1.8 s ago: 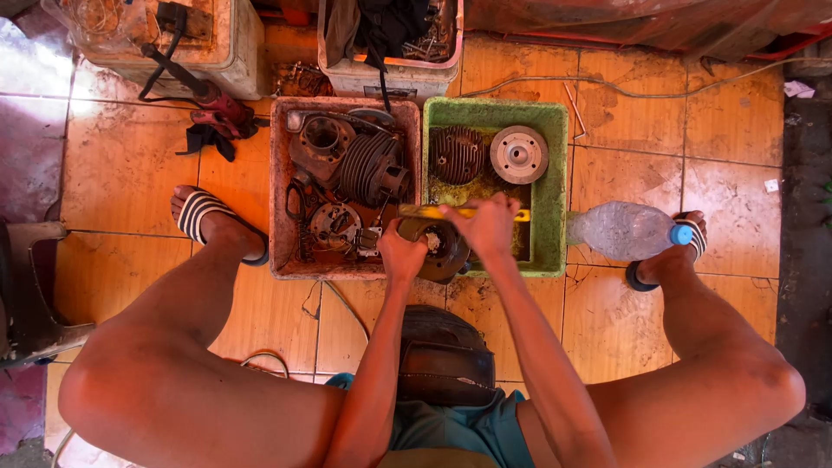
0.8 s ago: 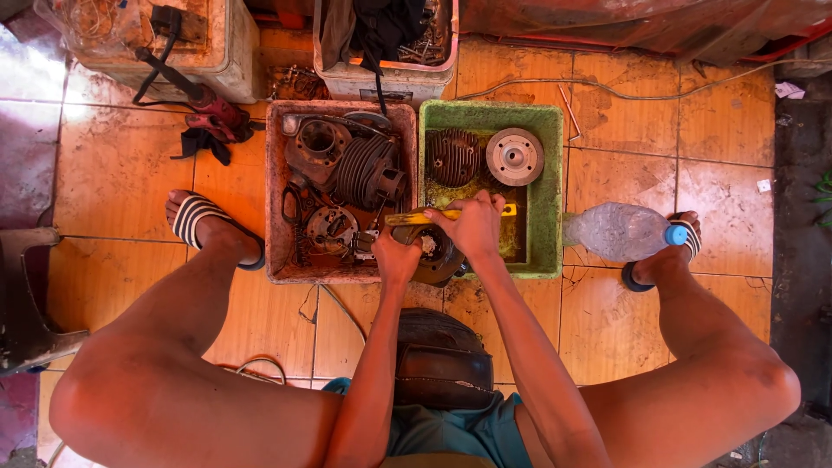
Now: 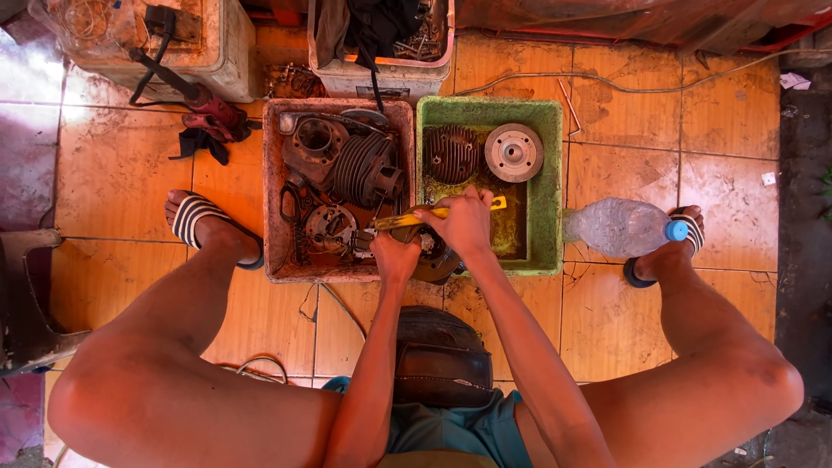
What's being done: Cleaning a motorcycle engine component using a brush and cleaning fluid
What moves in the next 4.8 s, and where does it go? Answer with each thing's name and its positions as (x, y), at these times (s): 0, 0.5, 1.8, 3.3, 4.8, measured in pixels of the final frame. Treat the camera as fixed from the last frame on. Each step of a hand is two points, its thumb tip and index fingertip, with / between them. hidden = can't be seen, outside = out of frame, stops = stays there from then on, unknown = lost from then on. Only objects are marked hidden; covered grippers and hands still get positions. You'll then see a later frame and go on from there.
yellow-handled wire brush: (441, 213) (449, 208) (462, 208) stops
right hand: (418, 216)/(439, 216) (430, 207)/(448, 209) (438, 205)/(460, 208) (438, 204)/(457, 211) (432, 203)/(450, 208)

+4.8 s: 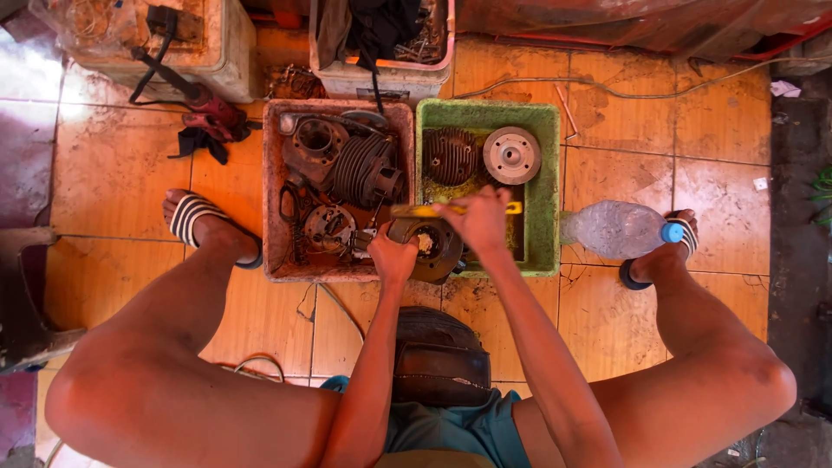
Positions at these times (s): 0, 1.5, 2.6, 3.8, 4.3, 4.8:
yellow-handled wire brush: (456, 209) (463, 207) (474, 250) (455, 244) (450, 248) (456, 256)
right hand: (433, 204)/(450, 209) (443, 206)/(458, 206) (457, 238)/(470, 256) (449, 233)/(452, 261) (447, 239)/(449, 271) (452, 247)/(455, 278)

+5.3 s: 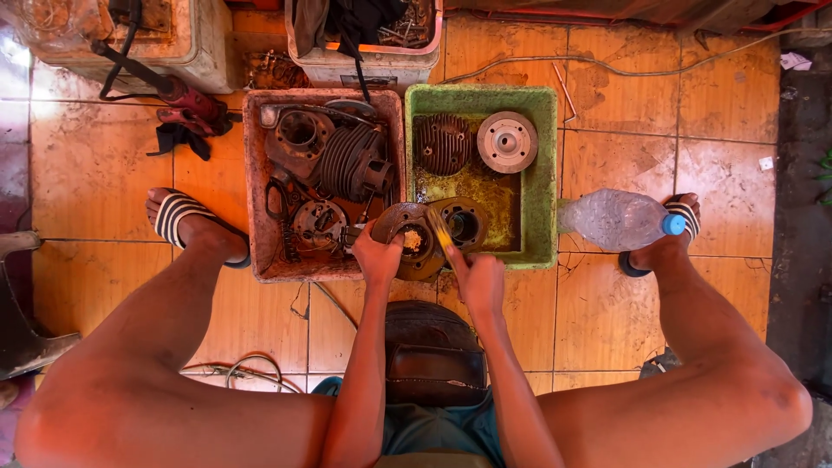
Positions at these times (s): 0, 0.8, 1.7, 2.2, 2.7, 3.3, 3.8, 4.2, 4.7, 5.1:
yellow-handled wire brush: (456, 260) (449, 241) (448, 232) (451, 232) (452, 222) (452, 225) (452, 262) (444, 230) (441, 225) (452, 256)
left hand: (400, 235)/(388, 223) (400, 234)/(383, 220) (401, 235)/(388, 222) (391, 237)/(376, 229) (401, 244)/(384, 234) (422, 228)/(403, 203) stops
right hand: (453, 249)/(458, 281) (444, 232)/(447, 265) (447, 221)/(449, 251) (410, 249)/(449, 243) (422, 238)/(452, 227) (429, 227)/(459, 223) (450, 271)/(452, 245) (442, 237)/(442, 207) (442, 235)/(439, 207) (449, 264)/(446, 235)

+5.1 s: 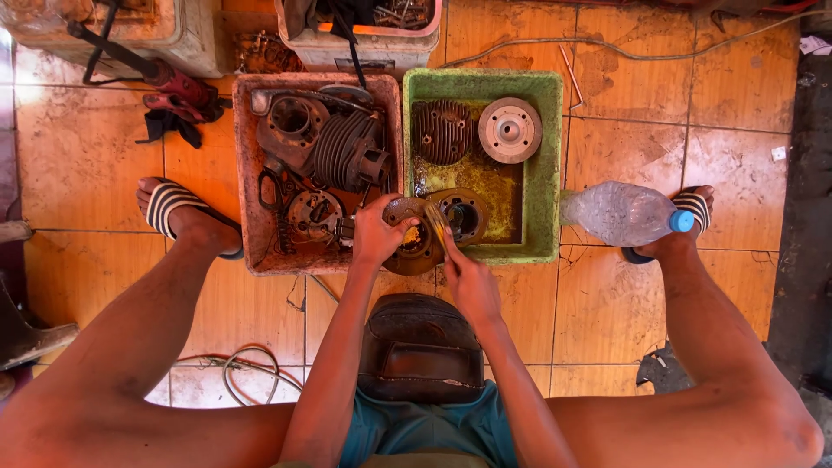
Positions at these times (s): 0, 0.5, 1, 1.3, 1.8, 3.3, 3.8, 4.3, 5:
yellow-handled wire brush: (451, 254) (454, 255) (457, 255) (444, 238) (441, 226) (442, 230) (440, 227) (440, 225) (452, 259)
right hand: (448, 262)/(446, 232) (447, 260)/(438, 232) (455, 263)/(444, 238) (443, 248)/(431, 222) (438, 238)/(428, 210) (439, 237)/(426, 211) (434, 234)/(422, 221) (434, 234)/(425, 219) (450, 270)/(442, 243)

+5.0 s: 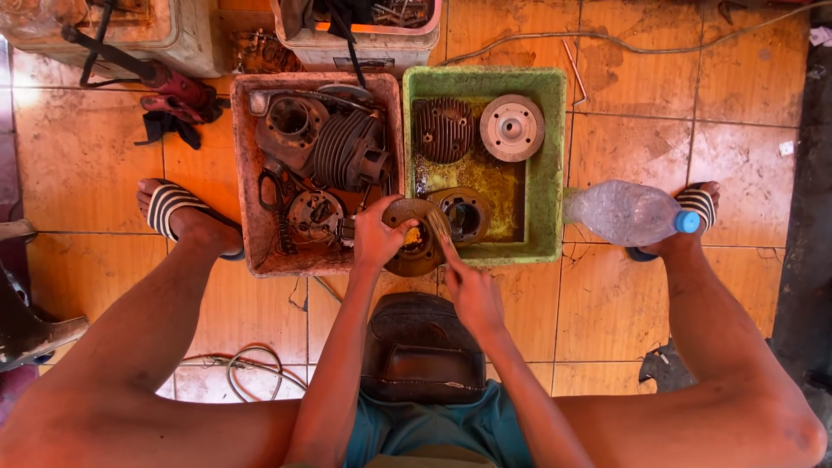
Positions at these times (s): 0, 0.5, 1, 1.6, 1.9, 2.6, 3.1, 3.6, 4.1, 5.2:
yellow-handled wire brush: (454, 260) (455, 271) (455, 266) (454, 259) (445, 244) (452, 257) (454, 251) (455, 263) (454, 268) (454, 272)
right hand: (452, 272)/(444, 244) (453, 283)/(447, 256) (448, 274)/(445, 249) (450, 265)/(445, 239) (441, 256)/(436, 226) (447, 265)/(440, 237) (450, 261)/(443, 234) (450, 268)/(444, 239) (452, 280)/(447, 251) (451, 281)/(448, 252)

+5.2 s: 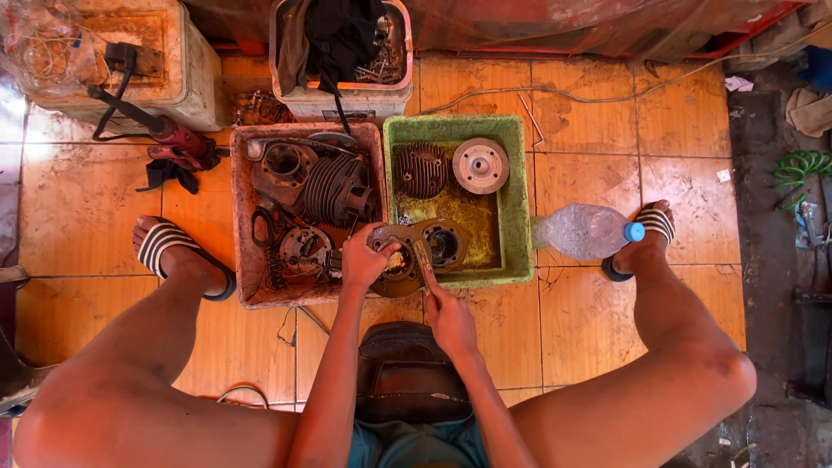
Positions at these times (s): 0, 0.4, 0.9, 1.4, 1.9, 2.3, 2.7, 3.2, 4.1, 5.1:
yellow-handled wire brush: (434, 289) (429, 261) (434, 259) (450, 271) (451, 273) (465, 263) (442, 239) (422, 254) (422, 249) (413, 237)
left hand: (401, 245)/(387, 227) (401, 245)/(388, 226) (403, 245)/(387, 225) (401, 244)/(383, 227) (402, 245)/(383, 227) (353, 228)/(374, 228) (365, 226)/(377, 235) (394, 271)/(359, 265) (344, 248)/(354, 246) (343, 245)/(345, 239)
right hand: (432, 296)/(428, 271) (424, 267)/(418, 242) (429, 266)/(419, 249) (445, 269)/(444, 248) (449, 265)/(455, 239) (451, 254)/(457, 253) (428, 242)/(427, 233) (411, 253)/(399, 239) (406, 257)/(404, 253) (391, 244)/(392, 239)

